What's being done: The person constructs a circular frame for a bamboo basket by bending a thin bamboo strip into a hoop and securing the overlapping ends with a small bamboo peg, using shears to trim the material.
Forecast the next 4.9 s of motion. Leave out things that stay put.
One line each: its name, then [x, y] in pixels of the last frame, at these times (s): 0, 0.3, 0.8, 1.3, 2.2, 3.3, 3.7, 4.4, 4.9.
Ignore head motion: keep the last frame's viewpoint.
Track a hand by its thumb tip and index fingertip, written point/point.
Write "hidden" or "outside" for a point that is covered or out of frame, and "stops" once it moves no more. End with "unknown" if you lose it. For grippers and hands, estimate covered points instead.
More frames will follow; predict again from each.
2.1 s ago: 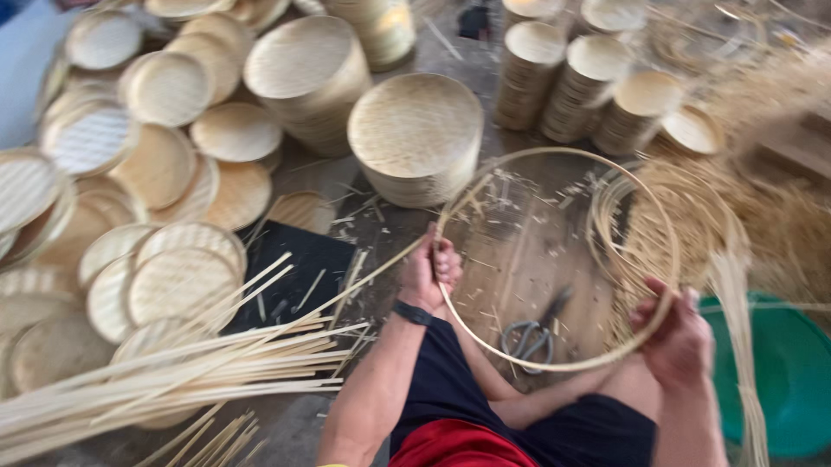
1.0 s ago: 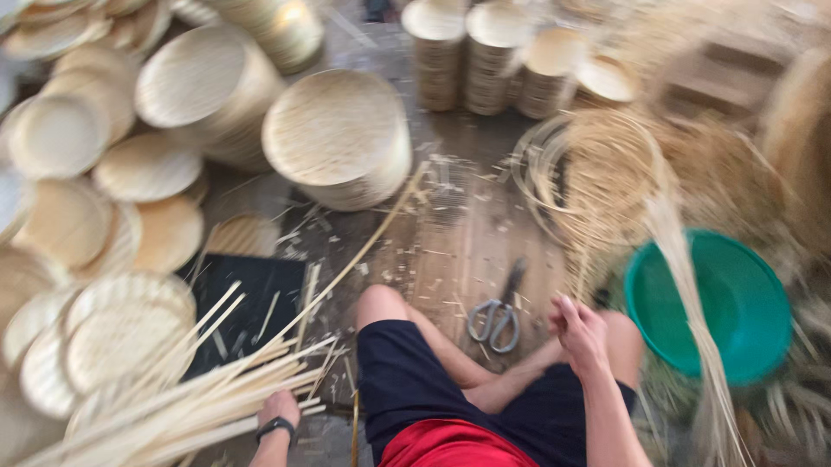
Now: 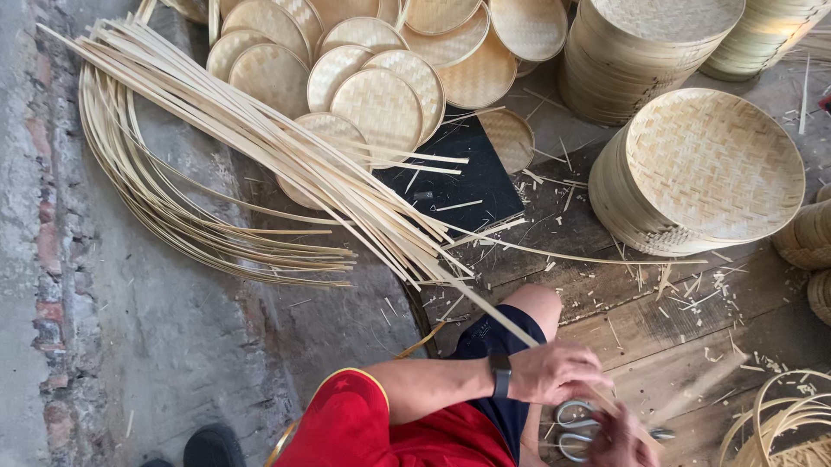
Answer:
flat bamboo hoop strip: [500, 318] [489, 353] [548, 362] outside outside outside [778, 411] [794, 428] [805, 428]
left hand: [588, 395]/[602, 384] [457, 293]/[466, 323] [411, 156]/[433, 150] [714, 431]/[696, 432] outside outside [692, 319]/[700, 337] [711, 398]/[717, 411] [710, 395]/[709, 406]
right hand: [616, 391]/[614, 385] [659, 442]/[660, 434] outside outside outside outside outside outside outside

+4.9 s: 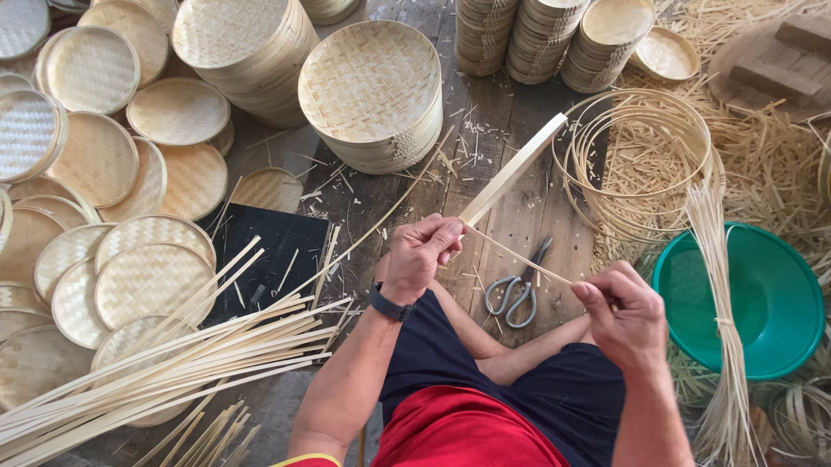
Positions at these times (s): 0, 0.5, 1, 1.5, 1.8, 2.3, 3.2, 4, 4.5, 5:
flat bamboo hoop strip: [504, 182] [478, 196] [522, 188] [544, 191] [599, 274] [551, 249] [589, 284] [565, 246] [503, 236] [581, 272]
thin bamboo binding strip: [519, 257] [703, 279] [524, 257] [516, 268] [514, 271] [513, 258] [523, 283] [519, 284] [487, 258] [520, 281]
left hand: [456, 225]/[466, 229] [424, 215]/[440, 218] [469, 238]/[482, 244] [485, 253]/[496, 257] [502, 283]/[507, 299] [503, 274]/[514, 271] [516, 303]/[525, 306] [491, 292]/[499, 298] [497, 278]/[509, 274] [511, 303]/[518, 311]
right hand: [575, 284]/[585, 292] [733, 339]/[731, 328] [550, 284]/[550, 273] [534, 279]/[538, 277] [518, 260]/[522, 255] [537, 272]/[545, 252] [516, 213]/[510, 233] [529, 262]/[526, 272] [511, 289]/[514, 278] [540, 263]/[535, 269]

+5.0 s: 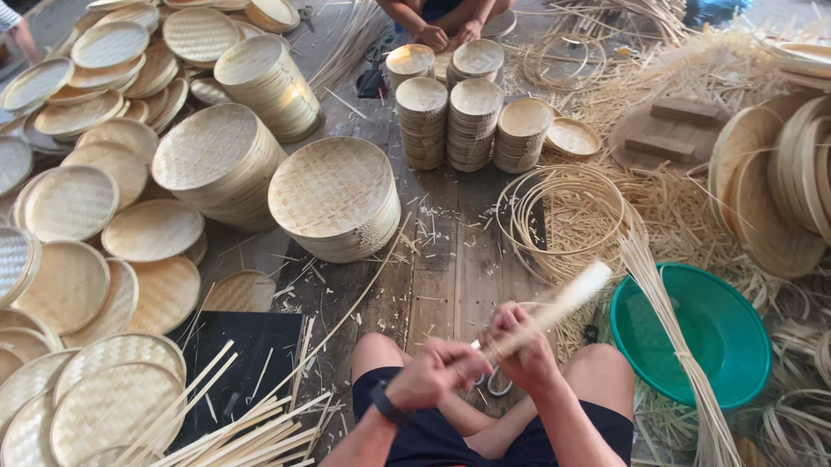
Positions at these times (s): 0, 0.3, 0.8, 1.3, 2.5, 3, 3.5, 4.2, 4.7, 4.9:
flat bamboo hoop strip: [530, 324] [515, 305] [499, 300] [548, 280] [411, 331] [431, 352] [464, 317] [501, 344] [563, 363] [568, 382]
thin bamboo binding strip: [480, 342] [480, 277] [470, 325] [493, 306] [437, 334] [440, 304] [349, 271] [483, 335] [513, 303] [493, 295]
left hand: [476, 366]/[484, 372] [476, 353]/[485, 357] [458, 326]/[458, 305] [452, 322]/[464, 327] [476, 327]/[480, 325] [470, 321]/[467, 337] [389, 263]/[386, 268] [483, 313]/[490, 302] [490, 314]/[486, 316] [504, 327]/[499, 338]
right hand: [494, 323]/[491, 329] [481, 316]/[471, 319] [476, 330]/[475, 330] [462, 329]/[459, 325] [474, 333]/[472, 327] [483, 335]/[489, 335] [613, 319]/[594, 315] [485, 357]/[497, 376] [527, 273]/[518, 293] [520, 246]/[521, 277]

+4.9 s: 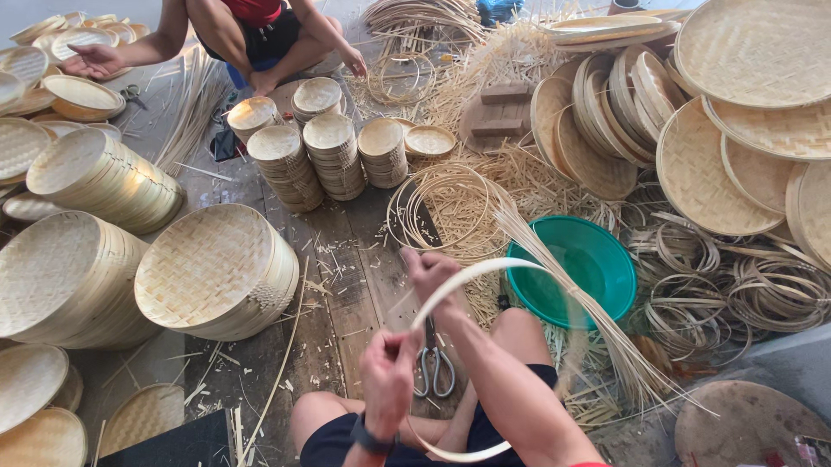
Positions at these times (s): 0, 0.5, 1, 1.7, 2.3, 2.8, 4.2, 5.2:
flat bamboo hoop strip: [491, 358] [459, 372] [476, 396] [442, 353] [418, 367] [437, 218] hidden hidden
flat bamboo hoop strip: hidden hidden hidden hidden hidden hidden [277, 424] [428, 388]
thin bamboo binding strip: [400, 306] [367, 325] [397, 350] [477, 268] [473, 301] [534, 269] [452, 303] hidden
left hand: [415, 332]/[415, 344] [363, 309]/[373, 309] [380, 289]/[409, 333] [336, 304]/[349, 326] [316, 329]/[334, 340] outside [321, 398]/[314, 393] [162, 376]/[181, 367]
right hand: [412, 253]/[421, 280] [425, 299]/[418, 303] [410, 322]/[419, 313] [484, 254]/[472, 270] [480, 294]/[477, 292] [510, 272]/[504, 282] [406, 311]/[403, 331] unknown

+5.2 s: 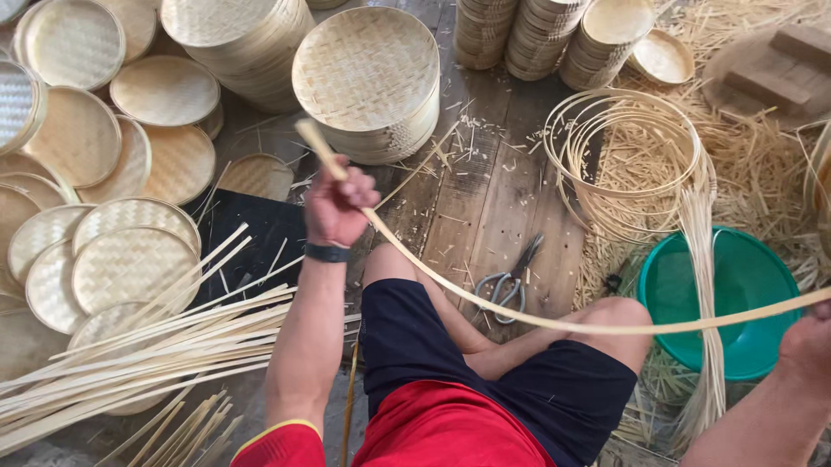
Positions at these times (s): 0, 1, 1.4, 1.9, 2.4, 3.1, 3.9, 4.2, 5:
flat bamboo hoop strip: [532, 319] [540, 295] [535, 298] [544, 302] [557, 290] [607, 164] [632, 250] [571, 222] [660, 306]
thin bamboo binding strip: hidden [594, 318] [569, 323] [628, 308] [677, 276] [577, 236] [564, 249] [588, 248] [570, 264]
left hand: [323, 164]/[339, 165] [556, 263]/[548, 269] [564, 273]/[554, 289] [554, 272]/[545, 294] [541, 252]/[543, 271] [541, 223]/[554, 225] [562, 267]/[571, 272] [558, 258]/[565, 254] [577, 312]/[583, 318]

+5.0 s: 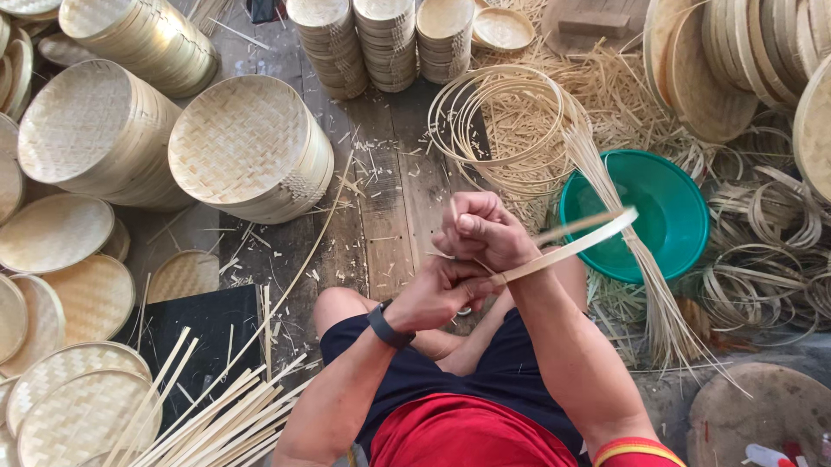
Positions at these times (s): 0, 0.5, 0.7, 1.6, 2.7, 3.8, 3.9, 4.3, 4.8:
flat bamboo hoop strip: [552, 249] [455, 205] [505, 202] [493, 203] [486, 352] [335, 298] [336, 289] [337, 267] [350, 219]
thin bamboo binding strip: [465, 246] [425, 223] [453, 262] [501, 226] [454, 218] [461, 233] [460, 234] [463, 252] [483, 249]
left hand: [491, 285]/[499, 287] [449, 247]/[456, 242] [443, 248]/[454, 253] [451, 240]/[444, 213] [448, 226]/[451, 215] [445, 206]/[458, 216] [447, 202]/[459, 214] [454, 207]/[456, 220] [475, 244]/[474, 273]
right hand: [471, 212]/[474, 225] [459, 254]/[453, 247] [480, 232]/[473, 231] [460, 234]/[448, 231] [456, 192]/[457, 191] [464, 225]/[475, 229] [465, 227]/[475, 229] [459, 238]/[466, 237] [483, 266]/[474, 259]

